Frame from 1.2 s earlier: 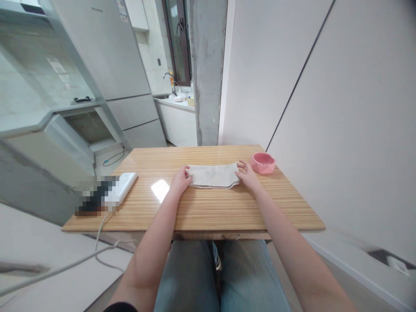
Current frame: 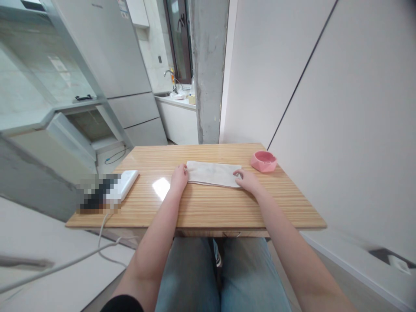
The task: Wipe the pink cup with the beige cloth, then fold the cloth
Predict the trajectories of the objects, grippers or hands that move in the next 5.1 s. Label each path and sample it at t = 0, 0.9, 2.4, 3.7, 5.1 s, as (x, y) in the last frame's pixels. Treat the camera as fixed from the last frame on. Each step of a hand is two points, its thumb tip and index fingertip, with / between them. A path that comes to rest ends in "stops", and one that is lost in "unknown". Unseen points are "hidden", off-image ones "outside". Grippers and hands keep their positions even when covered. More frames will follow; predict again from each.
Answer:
beige cloth: (213, 173) (205, 173) (273, 189) (284, 191) (284, 191)
pink cup: (264, 161) (264, 161) (264, 161) (264, 161) (154, 161)
left hand: (185, 171)/(187, 168) (179, 167)/(177, 168) (222, 176)/(223, 180) (216, 175)/(218, 173) (161, 169)/(156, 166)
right hand: (238, 180)/(234, 175) (225, 180)/(228, 170) (274, 189)/(277, 183) (241, 161)/(245, 149) (222, 169)/(219, 164)

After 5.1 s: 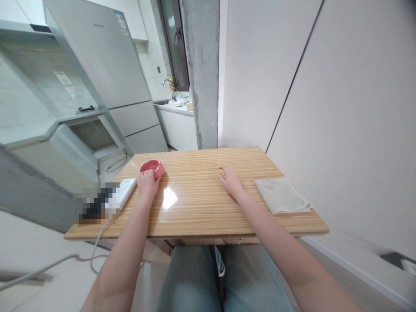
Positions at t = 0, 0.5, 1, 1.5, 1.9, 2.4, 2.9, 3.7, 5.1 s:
beige cloth: (281, 195) (281, 195) (216, 194) (140, 199) (141, 202) (141, 202) (141, 202) (141, 202) (162, 198)
pink cup: (152, 169) (153, 171) (153, 171) (153, 171) (153, 171) (153, 171) (153, 171) (195, 168) (215, 177)
left hand: (159, 177)/(155, 173) (161, 176)/(156, 167) (201, 190)/(205, 180) (155, 196)/(148, 193) (205, 179)/(206, 171) (219, 177)/(220, 178) (206, 165)/(206, 165) (204, 175)/(200, 176) (161, 192)/(149, 187)
right hand: (220, 175)/(217, 169) (241, 175)/(244, 168) (209, 193)/(202, 192) (222, 180)/(220, 180) (222, 171)/(220, 166) (219, 174)/(216, 175) (227, 169)/(226, 168) (230, 166)/(229, 165) (226, 165)/(221, 167)

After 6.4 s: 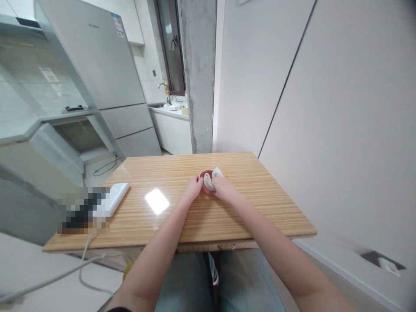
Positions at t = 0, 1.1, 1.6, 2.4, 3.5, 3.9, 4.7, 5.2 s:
pink cup: (207, 182) (203, 169) (200, 169) (204, 169) (203, 167) (206, 169) (201, 167) (199, 168)
left hand: (203, 178)/(206, 181) (205, 170)/(194, 165) (203, 169)/(193, 163) (207, 171)/(195, 163) (205, 171)/(197, 167) (208, 172)/(195, 164) (203, 171)/(195, 164) (200, 168)/(187, 161)
right hand: (210, 193)/(208, 185) (206, 183)/(200, 177) stops

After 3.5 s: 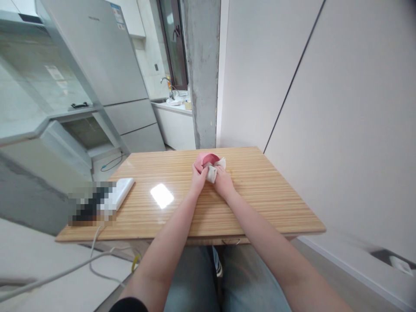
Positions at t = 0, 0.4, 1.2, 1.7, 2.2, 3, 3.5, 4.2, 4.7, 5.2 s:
left hand: (209, 165)/(201, 162) (212, 167)/(199, 159) (207, 166)/(198, 159) (204, 163)/(191, 156) (204, 165)/(194, 160) stops

